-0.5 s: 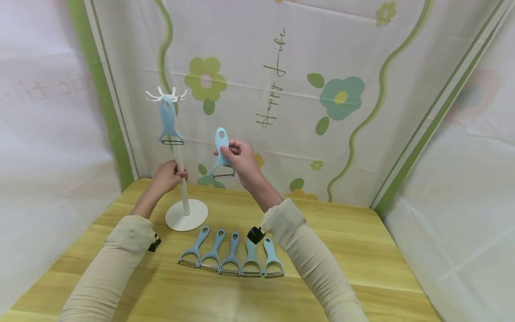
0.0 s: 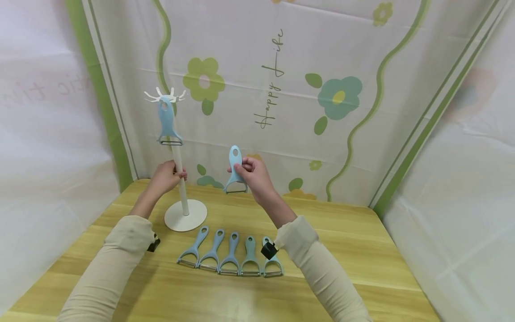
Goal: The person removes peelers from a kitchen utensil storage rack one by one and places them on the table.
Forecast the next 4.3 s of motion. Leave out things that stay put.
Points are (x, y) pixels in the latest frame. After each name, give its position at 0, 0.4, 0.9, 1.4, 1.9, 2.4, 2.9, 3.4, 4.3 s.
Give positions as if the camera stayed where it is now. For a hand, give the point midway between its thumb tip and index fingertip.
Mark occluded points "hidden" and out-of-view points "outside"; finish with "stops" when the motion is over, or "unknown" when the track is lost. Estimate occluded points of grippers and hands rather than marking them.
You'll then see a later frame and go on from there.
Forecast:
light blue peeler: (236, 170) (244, 180) (254, 194) (257, 205) (262, 219) (269, 229) (279, 239) (287, 244) (294, 251)
right hand: (232, 165) (240, 177) (250, 189) (254, 201) (260, 218) (268, 228) (278, 237) (288, 242) (296, 249)

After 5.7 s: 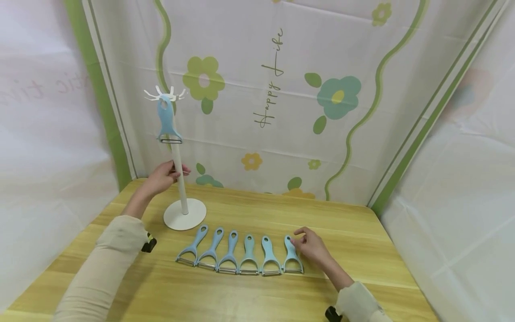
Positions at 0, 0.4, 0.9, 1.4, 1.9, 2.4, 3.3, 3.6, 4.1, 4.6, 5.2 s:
light blue peeler: (167, 121) (167, 121) (177, 122) (178, 122) (178, 122) (178, 122) (178, 122) (178, 122) (178, 124) (186, 122) (195, 122)
right hand: (293, 240) (287, 237) (280, 231) (264, 216) (244, 196) (222, 175) (194, 133) (190, 118) (178, 121) (181, 121) (189, 121)

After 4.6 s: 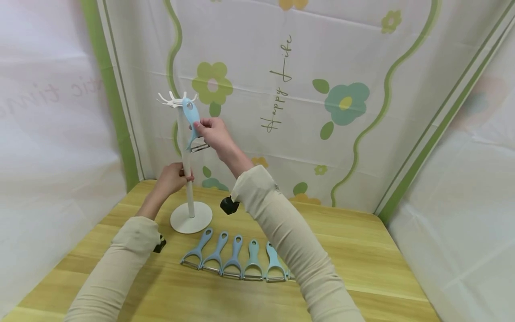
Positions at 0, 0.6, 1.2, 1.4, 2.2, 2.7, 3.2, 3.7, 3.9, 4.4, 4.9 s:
light blue peeler: (194, 125) (203, 126) (225, 137) (233, 143) (258, 171) (269, 190) (278, 210) (291, 229) (297, 235) (313, 248) (321, 256)
right hand: (190, 125) (198, 126) (220, 140) (228, 146) (255, 173) (267, 192) (278, 211) (292, 229) (297, 236) (314, 249) (323, 256)

